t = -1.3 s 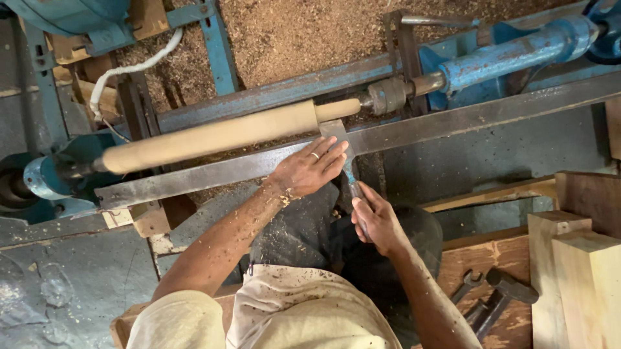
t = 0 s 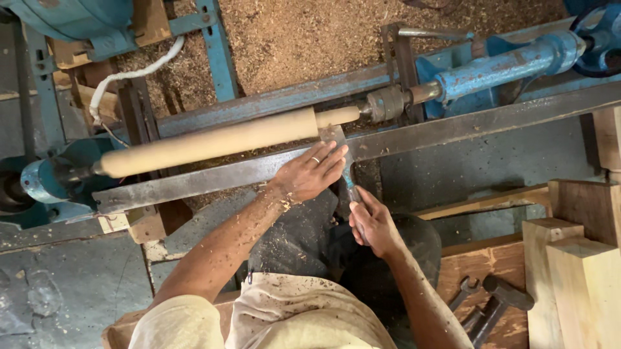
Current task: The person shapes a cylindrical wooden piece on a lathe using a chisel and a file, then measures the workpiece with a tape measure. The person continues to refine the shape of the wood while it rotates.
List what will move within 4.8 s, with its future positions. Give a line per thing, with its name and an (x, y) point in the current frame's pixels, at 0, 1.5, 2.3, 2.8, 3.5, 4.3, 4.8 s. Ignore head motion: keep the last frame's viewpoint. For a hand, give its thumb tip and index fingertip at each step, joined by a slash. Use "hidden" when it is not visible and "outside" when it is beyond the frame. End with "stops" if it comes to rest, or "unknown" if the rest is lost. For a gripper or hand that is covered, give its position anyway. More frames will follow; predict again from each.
left hand: (333, 175)/(340, 160) (332, 172)/(343, 153) (333, 171)/(345, 152) (338, 168)/(342, 151) stops

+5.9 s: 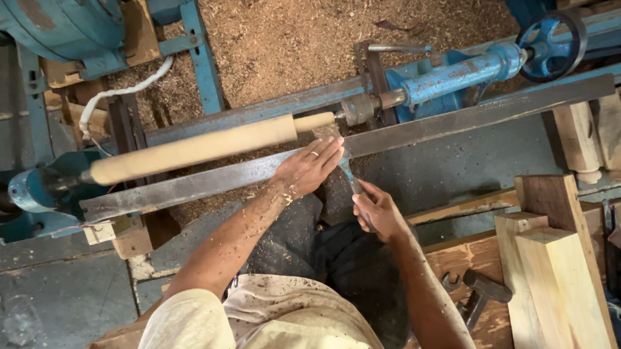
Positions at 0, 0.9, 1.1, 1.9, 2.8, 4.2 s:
wide flat chisel with blue neck: (349, 174) (348, 176) (346, 176) (344, 177) (347, 174) (361, 162)
right hand: (355, 196)/(353, 181) (351, 199)/(349, 183) (350, 200)/(348, 184) (348, 200)/(346, 183) (353, 198)/(352, 180) (379, 175)/(371, 168)

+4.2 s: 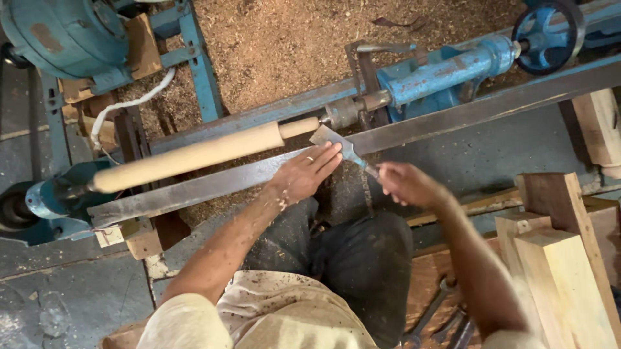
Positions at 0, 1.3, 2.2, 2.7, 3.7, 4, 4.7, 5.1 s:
wide flat chisel with blue neck: (362, 163) (361, 161) (454, 284) (435, 301) (443, 313) (441, 307) (429, 302) (433, 294)
left hand: (318, 174)/(339, 156) (339, 167)/(343, 145) (353, 73)/(338, 86) (355, 86)/(338, 87) (365, 97)/(347, 85) (354, 93)/(333, 87) (211, 255)/(204, 257) (200, 280)/(195, 276)
right hand: (381, 176)/(375, 168) (374, 185)/(382, 177) (430, 301)/(430, 302) (410, 315)/(422, 315) (437, 328)/(455, 331) (433, 321)/(457, 323) (419, 317)/(434, 301) (425, 313)/(435, 303)

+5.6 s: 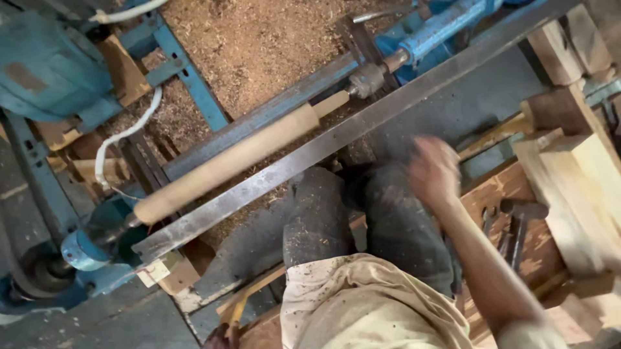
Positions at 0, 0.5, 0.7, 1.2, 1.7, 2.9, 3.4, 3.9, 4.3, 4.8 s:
wide flat chisel with blue neck: hidden hidden hidden hidden hidden (422, 235) (447, 253) (443, 256) (454, 306) (454, 306)
left hand: (242, 310)/(229, 308) (237, 316)/(223, 316) (237, 316)/(223, 317) (237, 315)/(224, 315) (234, 317)/(222, 317) (225, 294)/(216, 291) unknown
right hand: (419, 159)/(415, 142) (330, 113)/(325, 107) (330, 116)/(325, 108) (332, 116)/(325, 105) (331, 115)/(322, 102) (422, 249)/(433, 232) (424, 257)/(449, 246) (420, 259)/(437, 249) (353, 312)/(377, 289) outside

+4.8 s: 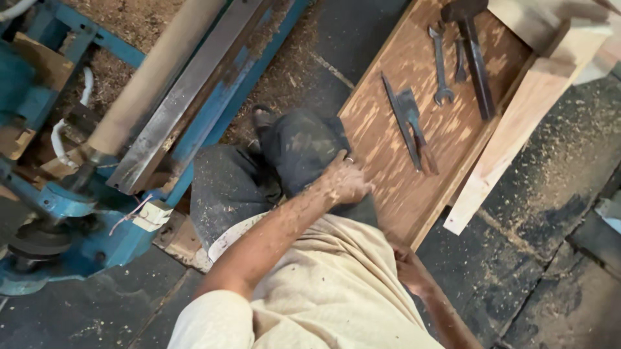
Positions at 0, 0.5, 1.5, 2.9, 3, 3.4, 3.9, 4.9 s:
green and white tape measure: hidden hidden hidden (373, 131) (363, 117) (343, 110) outside outside
left hand: (370, 189)/(368, 177) (377, 169)/(373, 170) (382, 161)/(379, 163) (351, 123)/(355, 126) (348, 120)/(350, 117) (327, 104)/(328, 103) (258, 23)/(263, 26) (253, 38)/(271, 34)
right hand: (377, 260)/(371, 246) (409, 218)/(419, 200) (395, 211)/(406, 198) (380, 139)/(382, 125) (363, 129)/(369, 120) (333, 111)/(335, 95) outside outside

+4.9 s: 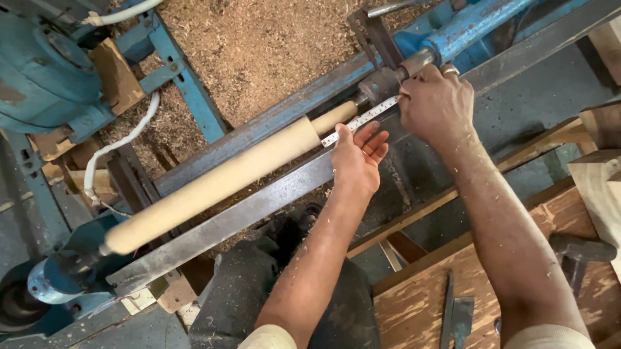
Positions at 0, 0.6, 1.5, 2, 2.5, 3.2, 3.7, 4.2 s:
narrow pointed metal file: (447, 312) (447, 312) (447, 312) (447, 312) (447, 312) (447, 312) (447, 312) (466, 298)
green and white tape measure: (422, 90) (424, 92) (417, 97) (420, 95) (420, 94) (449, 165) (301, 327) outside
left hand: (338, 127)/(359, 126) (342, 127)/(357, 127) (339, 129)/(357, 128) (339, 128)/(354, 127) (339, 130)/(356, 129) (377, 149)/(387, 145) (298, 295)/(313, 286) (314, 342)/(339, 342)
right hand: (404, 97)/(408, 94) (405, 99)/(412, 97) (403, 99)/(408, 98) (407, 97)/(411, 98) (407, 97)/(411, 97) (434, 158)/(435, 157) (304, 335)/(308, 307) (462, 310)/(466, 308)

